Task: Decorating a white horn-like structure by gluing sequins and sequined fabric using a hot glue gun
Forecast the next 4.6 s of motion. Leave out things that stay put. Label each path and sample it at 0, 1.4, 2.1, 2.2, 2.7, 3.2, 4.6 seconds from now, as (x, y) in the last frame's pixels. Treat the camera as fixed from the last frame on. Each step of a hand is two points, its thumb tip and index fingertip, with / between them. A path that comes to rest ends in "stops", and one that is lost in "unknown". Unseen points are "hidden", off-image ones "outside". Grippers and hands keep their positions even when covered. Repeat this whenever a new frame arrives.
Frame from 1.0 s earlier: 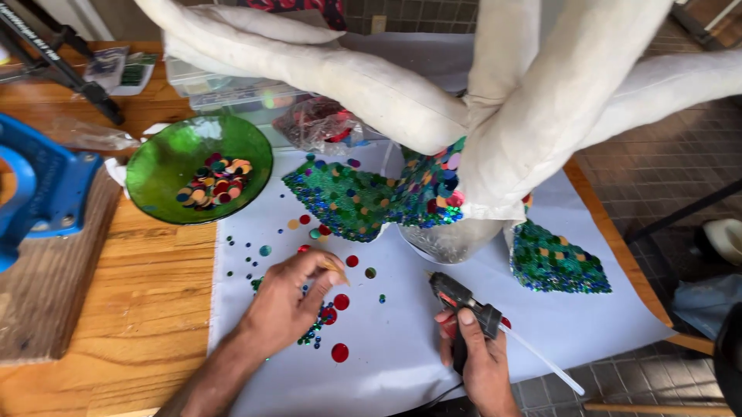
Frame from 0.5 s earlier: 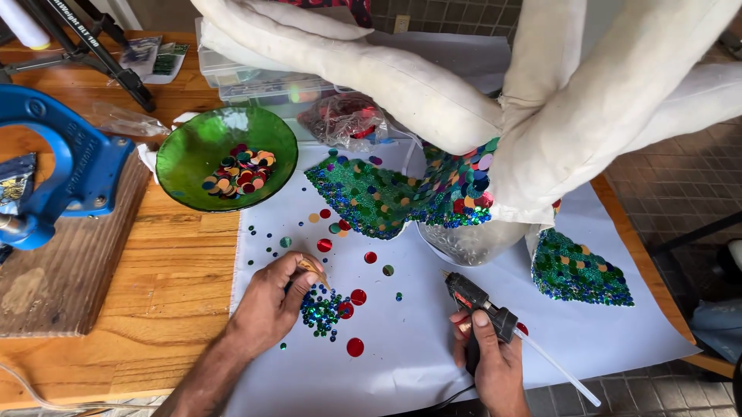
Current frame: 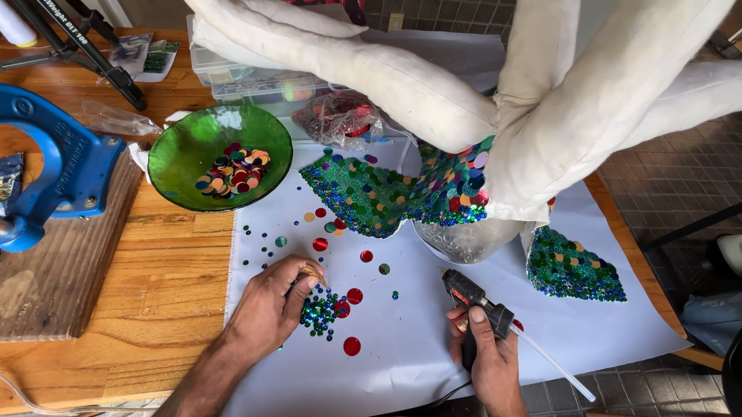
black hot glue gun: (478, 303) (473, 306) (497, 318) (521, 330) (550, 281) (543, 272) hidden
thin wooden stick: (314, 275) (510, 231) (474, 238) (462, 230) (381, 275) (343, 300) (356, 280)
left hand: (310, 275)/(318, 272) (510, 228)/(516, 222) (480, 237)/(488, 228) (459, 234)/(466, 227) (369, 276)/(381, 273) (334, 299)/(347, 299) (356, 286)/(364, 279)
right hand: (477, 310)/(458, 328) (472, 315)/(446, 316) (480, 327)/(469, 315) (493, 331)/(487, 316) (502, 276)/(489, 236) (495, 271)/(497, 252) outside/(609, 416)

